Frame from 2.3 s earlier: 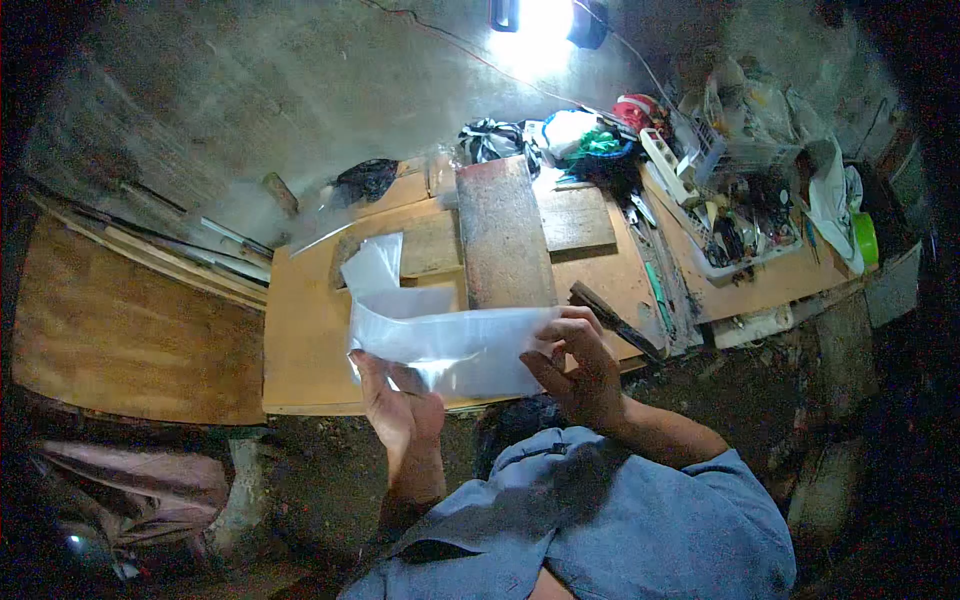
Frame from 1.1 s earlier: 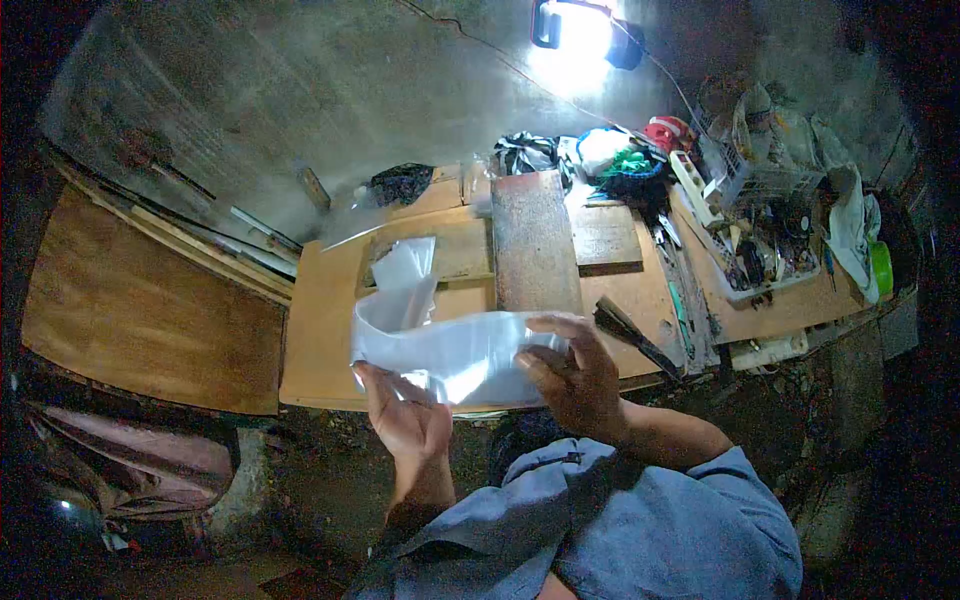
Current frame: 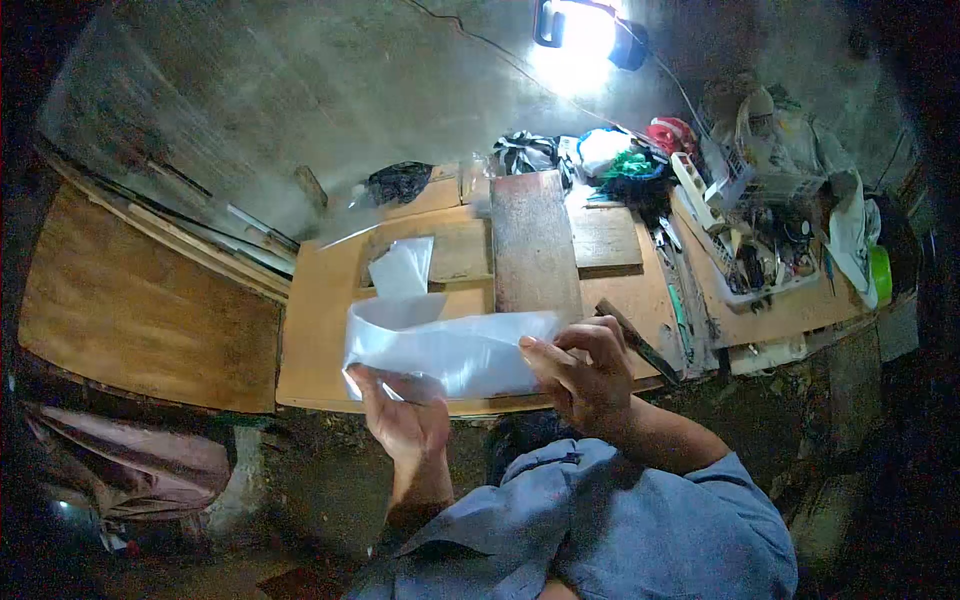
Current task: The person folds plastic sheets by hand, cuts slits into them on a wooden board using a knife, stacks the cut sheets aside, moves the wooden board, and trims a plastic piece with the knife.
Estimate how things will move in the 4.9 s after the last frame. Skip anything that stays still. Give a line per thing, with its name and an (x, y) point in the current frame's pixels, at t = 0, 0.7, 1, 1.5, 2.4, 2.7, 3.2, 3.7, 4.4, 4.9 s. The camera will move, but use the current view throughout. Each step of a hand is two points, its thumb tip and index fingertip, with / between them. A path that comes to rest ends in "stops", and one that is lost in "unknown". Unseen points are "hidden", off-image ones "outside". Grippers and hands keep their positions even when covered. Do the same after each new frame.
left hand: (351, 370)/(361, 338) (351, 374)/(361, 344) (349, 372)/(363, 343) (352, 376)/(366, 348) (351, 383)/(361, 353) (353, 384)/(349, 358) (346, 379)/(358, 345) (344, 380)/(358, 344) (358, 382)/(368, 351) (359, 372)/(378, 342)
right hand: (539, 367)/(534, 343) (538, 359)/(544, 340) (528, 368)/(537, 338) (514, 372)/(518, 337) (552, 362)/(531, 359) (538, 353)/(541, 334) (515, 354)/(533, 323) (513, 364)/(522, 351) (505, 374)/(504, 341) (516, 394)/(516, 379)

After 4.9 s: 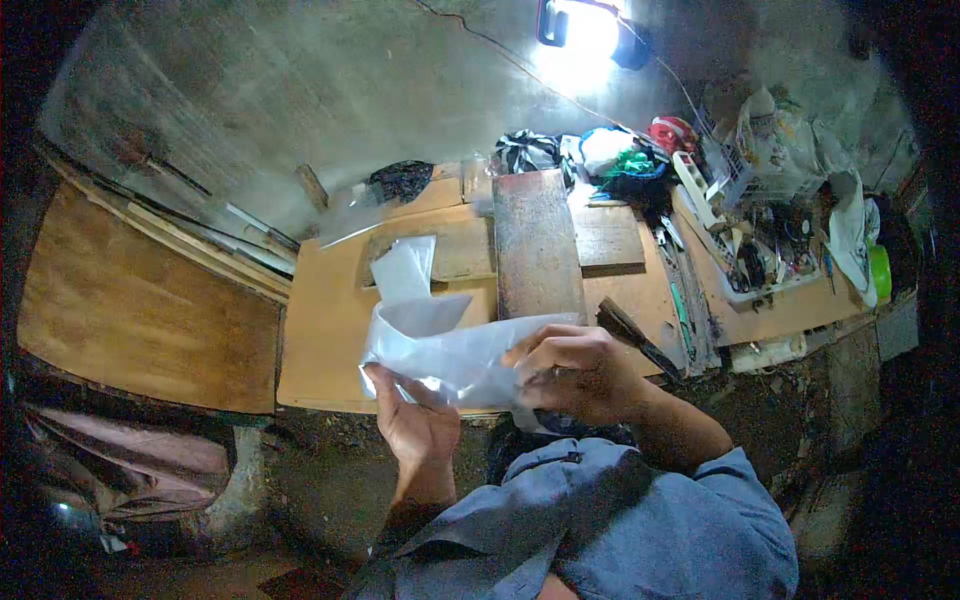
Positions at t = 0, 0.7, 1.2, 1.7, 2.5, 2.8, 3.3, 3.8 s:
long translucent plastic sheet bundle: (438, 360) (478, 365) (482, 357) (493, 353) (539, 372) (539, 370) (538, 353) (535, 325)
left hand: (367, 371)/(385, 340) (429, 364)/(433, 351) (394, 354)/(418, 327) (416, 356)/(401, 339) (428, 389)/(422, 382) (458, 392)/(453, 380) (456, 372)/(453, 365) (459, 342)/(461, 340)
right hand: (528, 391)/(527, 376) (545, 355)/(552, 312) (549, 355)/(556, 329) (586, 349)/(579, 347) (688, 337)/(676, 332) (659, 342)/(647, 333) (640, 331)/(640, 316) (611, 314)/(609, 307)

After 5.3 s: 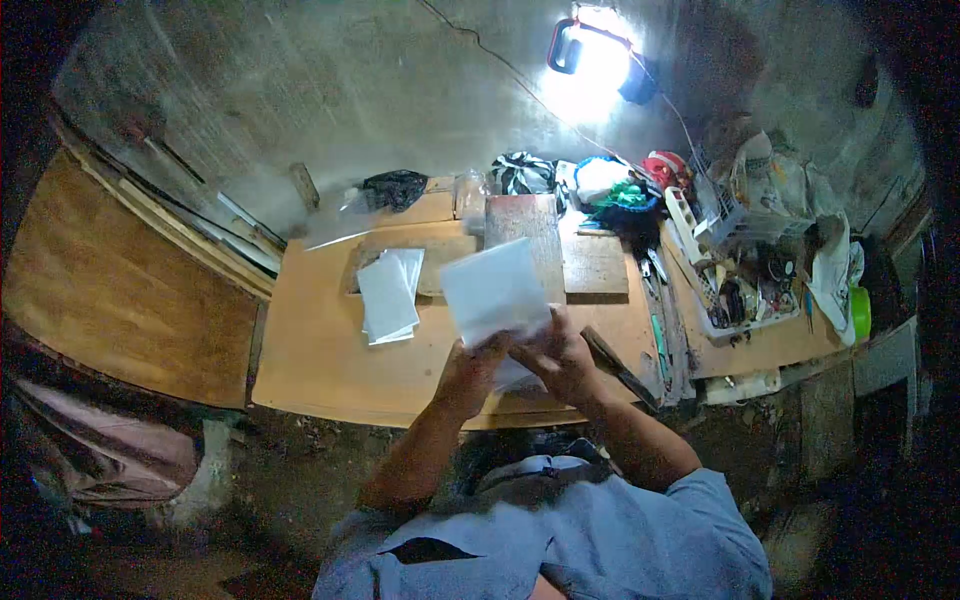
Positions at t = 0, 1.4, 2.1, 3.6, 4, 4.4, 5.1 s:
long translucent plastic sheet bundle: (501, 310) (500, 353) (539, 379) (517, 344) (517, 353) (516, 342) (540, 438)
left hand: (509, 335)/(517, 327) (409, 353)/(395, 336) (438, 387)/(439, 384) (514, 341)/(516, 329) (502, 337)/(510, 328) (537, 383)/(530, 365) (501, 371)/(505, 354)
right hand: (520, 349)/(533, 320) (619, 362)/(617, 362) (668, 372)/(647, 357) (540, 318)/(534, 311) (545, 315)/(540, 312) (563, 296)/(548, 289) (605, 410)/(596, 399)

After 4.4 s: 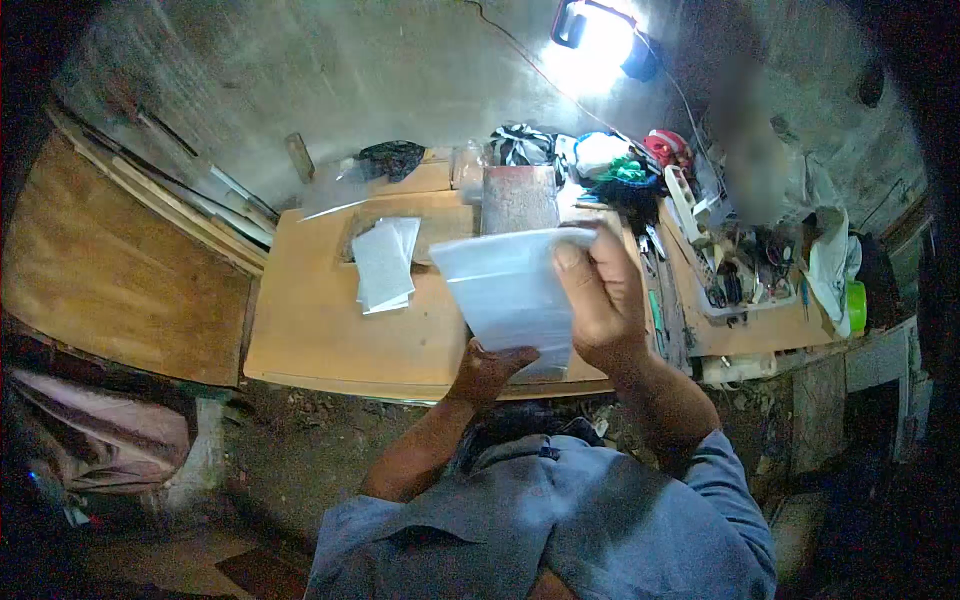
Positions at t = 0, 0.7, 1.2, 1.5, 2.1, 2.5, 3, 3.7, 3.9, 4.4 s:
long translucent plastic sheet bundle: (518, 303) (541, 405) (526, 366) (531, 356) (529, 359) (529, 358) (527, 358) (487, 325) (464, 339) (459, 370)
left hand: (537, 349)/(529, 332) (499, 338)/(503, 321) (515, 367)/(520, 343) (470, 338)/(496, 311) (516, 348)/(517, 355) (513, 348)/(511, 358) (518, 344)/(522, 337) (447, 299)/(448, 281) (408, 320)/(410, 293) (379, 352)/(396, 319)
right hand: (570, 251)/(553, 245) (613, 371)/(602, 361) (566, 328)/(553, 320) (569, 331)/(565, 326) (563, 337)/(557, 332) (564, 338)/(567, 312) (547, 350)/(557, 306) (541, 386)/(550, 344) (547, 389)/(566, 347) (535, 408)/(543, 381)

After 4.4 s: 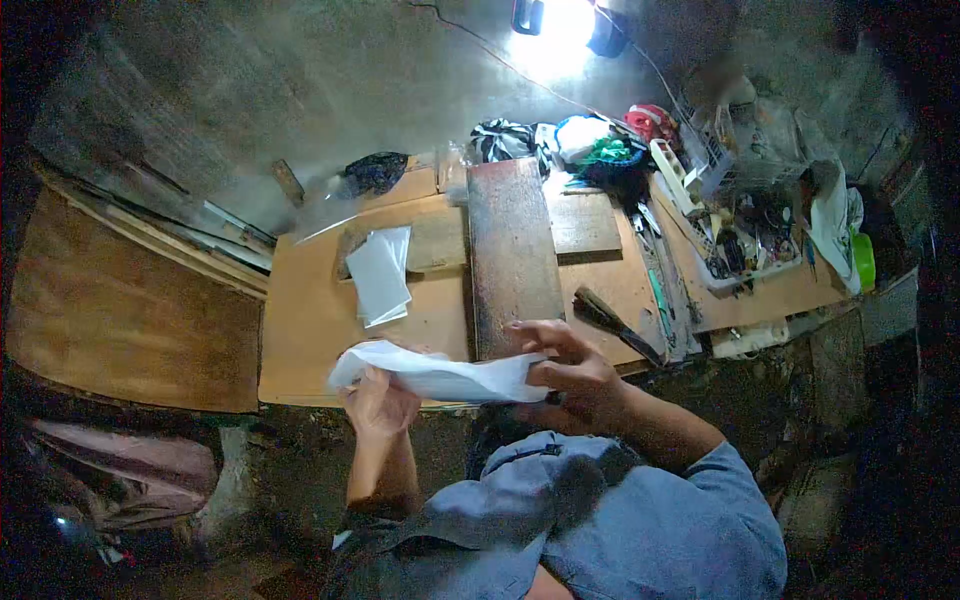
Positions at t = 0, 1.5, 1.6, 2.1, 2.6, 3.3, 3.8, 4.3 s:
long translucent plastic sheet bundle: (442, 376) (511, 336) (513, 332) (514, 304) (511, 295) stops
left hand: (362, 367)/(377, 333) (502, 319)/(512, 318) (504, 313)/(514, 312) (491, 293)/(471, 274) (527, 302)/(519, 273) (531, 300)/(520, 263) stops
right hand: (522, 408)/(528, 379) (530, 307)/(532, 312) (530, 300)/(533, 306) (534, 263)/(537, 270) (527, 251)/(534, 255) (528, 250)/(536, 251) (551, 254)/(554, 248) (601, 300)/(606, 281)

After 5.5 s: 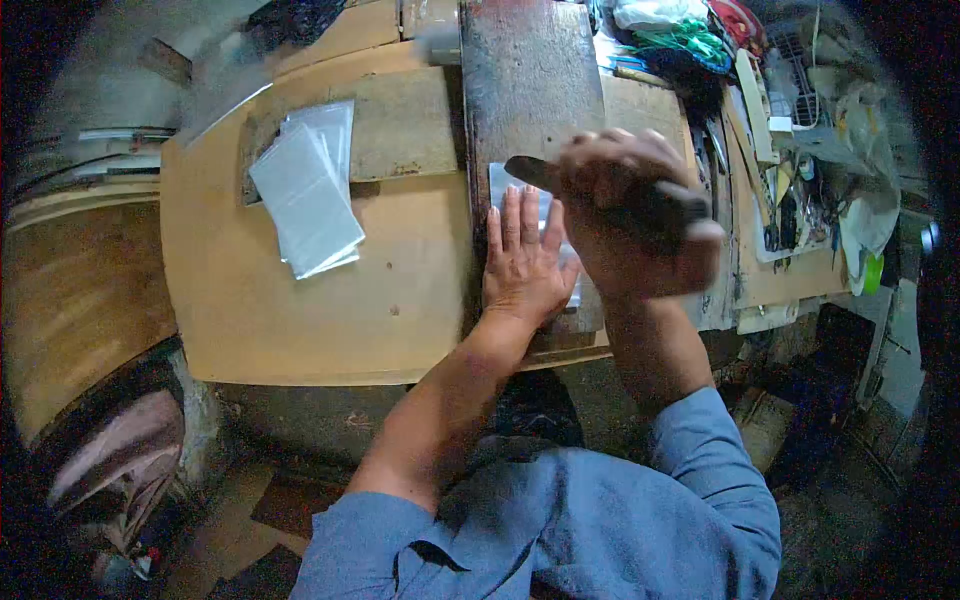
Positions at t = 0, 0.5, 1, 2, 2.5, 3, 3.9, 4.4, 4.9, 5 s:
knife with dark wooden handle: (600, 189) (630, 182) (663, 182) (600, 209) (629, 195) (663, 199) (585, 220) (630, 233) (668, 232) (661, 225)
left hand: (575, 258)/(559, 204) (577, 253)/(561, 198) (578, 253)/(565, 198) (565, 261)/(554, 219) (576, 257)/(568, 208) (576, 255)/(570, 206) (563, 273)/(547, 243) (566, 270)/(561, 226) stops
right hand: (723, 240)/(609, 150) (736, 209)/(644, 153) (770, 228)/(690, 153) (711, 259)/(606, 177) (747, 244)/(661, 171) (772, 239)/(687, 182) (677, 264)/(593, 211) (718, 279)/(641, 203) (769, 275)/(693, 201) (758, 281)/(682, 211)

